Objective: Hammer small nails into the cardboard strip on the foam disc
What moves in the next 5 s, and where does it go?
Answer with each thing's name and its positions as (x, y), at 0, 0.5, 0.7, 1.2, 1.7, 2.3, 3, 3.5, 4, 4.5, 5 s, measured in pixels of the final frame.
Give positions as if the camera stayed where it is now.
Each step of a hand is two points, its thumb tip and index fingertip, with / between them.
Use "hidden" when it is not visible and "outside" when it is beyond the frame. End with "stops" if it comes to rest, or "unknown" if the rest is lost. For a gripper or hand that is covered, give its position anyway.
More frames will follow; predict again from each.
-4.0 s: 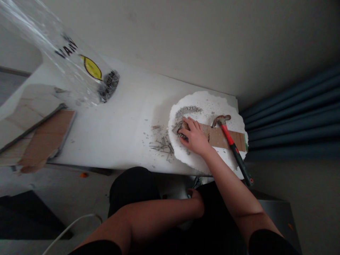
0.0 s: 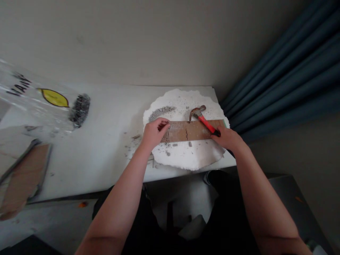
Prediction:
claw hammer with red and black handle: (207, 125) (207, 125) (208, 125) (209, 113) (189, 129) (191, 129) (188, 131) (189, 131) (190, 127) (190, 127) (188, 131)
left hand: (169, 126)/(170, 124) (170, 126)/(170, 125) (170, 126)/(170, 125) (170, 127)/(170, 122) (169, 128)/(167, 118) (169, 129)/(166, 117) (169, 129)/(166, 118) (169, 129)/(167, 117) (169, 129)/(167, 117) (169, 129)/(167, 117) (170, 128)/(165, 115)
right hand: (212, 136)/(215, 134) (211, 136)/(215, 134) (211, 136)/(215, 134) (213, 128)/(210, 126) (199, 145)/(193, 132) (200, 147)/(193, 134) (199, 145)/(192, 135) stops

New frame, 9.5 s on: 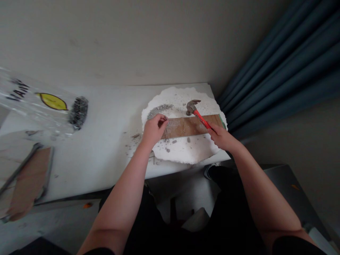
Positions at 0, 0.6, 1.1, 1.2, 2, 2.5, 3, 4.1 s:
claw hammer with red and black handle: (202, 120) (202, 120) (202, 120) (202, 120) (202, 117) (187, 127) (190, 122) (191, 123)
right hand: (206, 129)/(202, 124) (206, 130)/(202, 124) (207, 130)/(202, 124) (207, 130)/(202, 124) (207, 129)/(201, 122) (196, 138)/(190, 130) stops

